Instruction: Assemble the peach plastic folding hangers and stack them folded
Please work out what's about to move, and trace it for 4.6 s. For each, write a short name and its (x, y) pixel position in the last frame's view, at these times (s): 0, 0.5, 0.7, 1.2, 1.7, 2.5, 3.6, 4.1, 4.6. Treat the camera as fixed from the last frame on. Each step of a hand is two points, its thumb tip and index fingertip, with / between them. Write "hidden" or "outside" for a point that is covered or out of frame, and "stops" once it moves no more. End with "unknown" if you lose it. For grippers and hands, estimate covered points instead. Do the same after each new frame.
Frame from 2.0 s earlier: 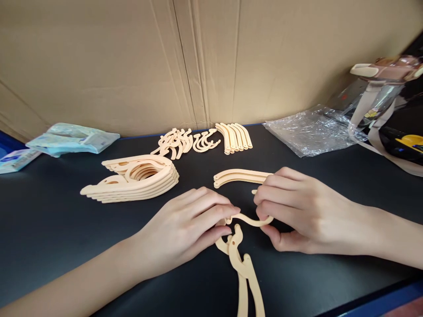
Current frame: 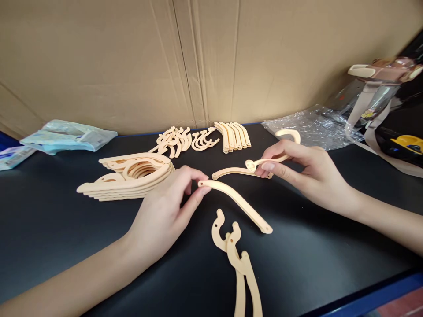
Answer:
peach plastic hanger hook: (296, 141) (271, 146) (268, 154) (258, 168) (254, 175) (250, 168) (246, 167) (260, 185) (258, 182)
curved peach grooved hanger arm: (237, 198) (213, 216) (188, 223) (206, 209) (217, 212) (225, 209) (227, 214) stops
left hand: (204, 187)/(204, 185) (199, 171)/(208, 180) (202, 173)/(214, 183) (219, 207)/(199, 224) (221, 215)/(222, 218) (226, 215)/(234, 207) (226, 217)/(231, 215) (227, 220)/(237, 212) (225, 218)/(236, 210)
right hand: (261, 167)/(261, 169) (258, 166)/(260, 180) (254, 171)/(259, 186) (245, 191)/(252, 202) (242, 204)/(244, 211) (241, 194)/(244, 205) (241, 194)/(245, 201) (242, 201)/(253, 205) (245, 194)/(253, 202)

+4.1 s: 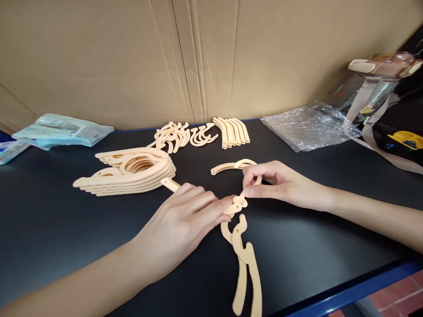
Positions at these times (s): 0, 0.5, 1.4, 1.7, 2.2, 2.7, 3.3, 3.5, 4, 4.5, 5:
peach plastic hanger hook: (258, 179) (257, 176) (258, 180) (258, 185) (258, 179) (232, 162) (212, 160) (214, 164) (215, 167) (222, 167) (223, 169)
curved peach grooved hanger arm: (229, 210) (228, 207) (231, 212) (234, 211) (224, 202) (199, 207) (186, 214) (183, 219) (180, 221) (184, 225) (185, 226)
curved peach grooved hanger arm: (238, 165) (238, 165) (238, 165) (238, 165) (238, 165) (239, 166) (248, 157) (252, 156) (243, 184) stops
left hand: (226, 214)/(235, 206) (224, 211)/(235, 204) (225, 216)/(238, 200) (223, 217)/(240, 197) (223, 206)/(229, 195) (218, 199)/(219, 188) (212, 179)/(220, 188) (213, 186)/(222, 190) (211, 186)/(225, 188) (217, 189)/(229, 191) (218, 191)/(229, 189)
right hand: (240, 195)/(251, 198) (244, 188)/(252, 196) (245, 196)/(252, 201) (242, 198)/(252, 205) (239, 193)/(244, 197) (248, 167)/(242, 156) (250, 165)/(255, 161) (253, 161)/(261, 158) (244, 184)/(238, 186) (242, 189)/(237, 182) (243, 189)/(238, 184)

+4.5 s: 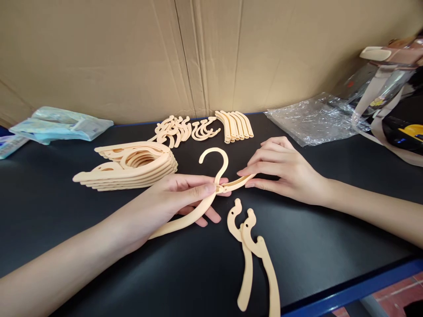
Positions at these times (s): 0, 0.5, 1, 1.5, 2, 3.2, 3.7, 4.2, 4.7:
peach plastic hanger hook: (225, 161) (226, 164) (227, 165) (229, 165) (226, 162) (227, 139) (231, 158) (246, 169) (250, 174)
curved peach grooved hanger arm: (187, 220) (187, 221) (191, 222) (194, 220) (193, 218) (209, 184) (220, 190) (219, 206) (218, 208)
curved peach grooved hanger arm: (248, 178) (247, 180) (248, 183) (249, 185) (247, 188) (256, 159) (266, 162) (263, 180) (261, 176)
left hand: (220, 184)/(233, 186) (221, 186)/(232, 184) (226, 192)/(233, 192) (226, 193)/(236, 193) (225, 192)/(232, 187) (222, 191)/(223, 173) (217, 195)/(228, 189) (221, 206)/(225, 206) (224, 208)/(223, 213)
right hand: (246, 184)/(240, 177) (247, 184)/(242, 179) (247, 187)/(242, 182) (247, 190)/(243, 184) (248, 191)/(241, 185) (254, 161)/(261, 162) (250, 172)/(266, 167) (251, 204)/(256, 185) (252, 186)/(253, 176)

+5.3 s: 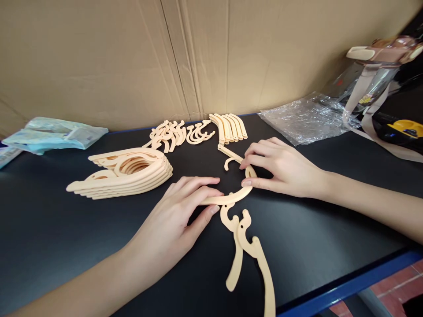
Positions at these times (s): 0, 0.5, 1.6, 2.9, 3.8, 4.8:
peach plastic hanger hook: (235, 159) (235, 161) (241, 158) (244, 159) (245, 159) (237, 161)
curved peach grooved hanger arm: (223, 200) (242, 187) (250, 189) (248, 205) (249, 205) (238, 212)
curved peach grooved hanger arm: (239, 160) (238, 156) (240, 154) (243, 153) (246, 153) (239, 156)
notched peach hanger extension: (238, 247) (235, 229) (213, 208) (207, 223) (215, 229) (212, 200)
left hand: (215, 204)/(225, 201) (213, 205)/(224, 199) (186, 227)/(207, 205) (226, 228)/(202, 237) (228, 227)/(204, 242) (200, 220)/(217, 225)
right hand: (241, 183)/(244, 173) (247, 161)/(244, 162) (254, 191)/(252, 195) (246, 221)/(245, 213) (245, 223)/(247, 217) (246, 165)/(244, 170)

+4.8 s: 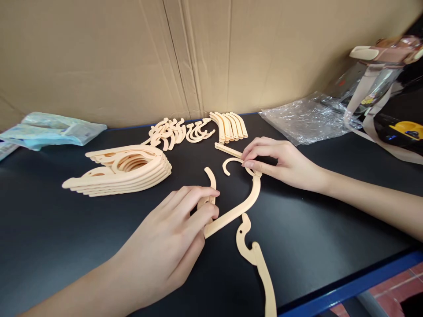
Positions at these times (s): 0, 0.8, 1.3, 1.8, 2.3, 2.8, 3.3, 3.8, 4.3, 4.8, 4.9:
peach plastic hanger hook: (237, 160) (229, 163) (227, 173) (225, 176) (224, 178) (222, 180) (219, 183) (215, 185) (216, 183) (207, 183) (206, 182)
curved peach grooved hanger arm: (237, 211) (224, 211) (220, 211) (214, 200) (200, 191) (197, 191) (193, 195) (194, 176) (192, 177) (184, 175) (182, 175)
curved peach grooved hanger arm: (239, 155) (230, 160) (229, 168) (235, 166) (243, 185) (243, 198) (234, 211) (227, 215) (233, 209) (223, 225) (221, 225)
notched peach hanger extension: (211, 199) (218, 194) (219, 204) (202, 183) (204, 168) (202, 168) (201, 168) (203, 170) (203, 171) (198, 170) (197, 169)
notched peach hanger extension: (257, 257) (257, 257) (257, 257) (257, 257) (257, 257) (257, 257) (257, 257) (260, 265) (292, 199) (292, 190) (288, 189)
left hand: (198, 219)/(215, 225) (198, 219)/(217, 214) (189, 213)/(219, 211) (196, 199)/(204, 196) (205, 204)/(213, 181) (206, 200)/(211, 178) (208, 198)/(211, 179) (202, 201)/(215, 187) (213, 220)/(228, 211) (213, 220)/(205, 219) (220, 227)/(211, 216)
right hand: (246, 164)/(244, 169) (246, 176)/(241, 182) (252, 186)/(236, 189) (246, 203)/(233, 191) (248, 222)/(229, 215) (241, 207)/(229, 191) (245, 215)/(230, 204) (249, 271)/(236, 238) (271, 208)/(278, 219) (277, 210)/(287, 206) (276, 208)/(288, 209)

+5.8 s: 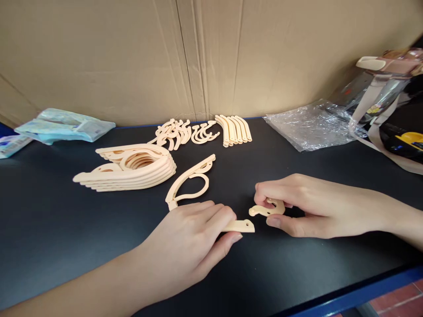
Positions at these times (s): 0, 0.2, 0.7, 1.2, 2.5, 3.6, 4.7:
peach plastic hanger hook: (206, 185) (206, 185) (207, 183) (208, 182) (214, 185) (220, 187) (249, 190)
curved peach grooved hanger arm: (181, 179) (182, 178) (182, 175) (184, 174) (188, 176) (194, 181) (251, 187)
curved peach grooved hanger arm: (231, 226) (234, 225) (235, 226) (237, 230) (253, 242) (250, 231) (238, 219)
notched peach hanger extension: (200, 171) (200, 170) (200, 167) (200, 165) (201, 167) (203, 172) (234, 186)
notched peach hanger extension: (283, 204) (278, 212) (264, 219) (260, 229) (239, 216) (258, 220) (225, 200)
left hand: (233, 231)/(231, 237) (232, 227)/(227, 236) (234, 227)/(226, 238) (241, 231)/(226, 242) (235, 243)/(244, 242) (234, 255)/(246, 267) (221, 214)/(230, 196)
right hand: (269, 222)/(278, 221) (264, 223)/(288, 227) (262, 230)/(286, 235) (262, 234)/(276, 245) (257, 261)/(248, 220) (270, 229)/(261, 232) (260, 188)/(256, 190)

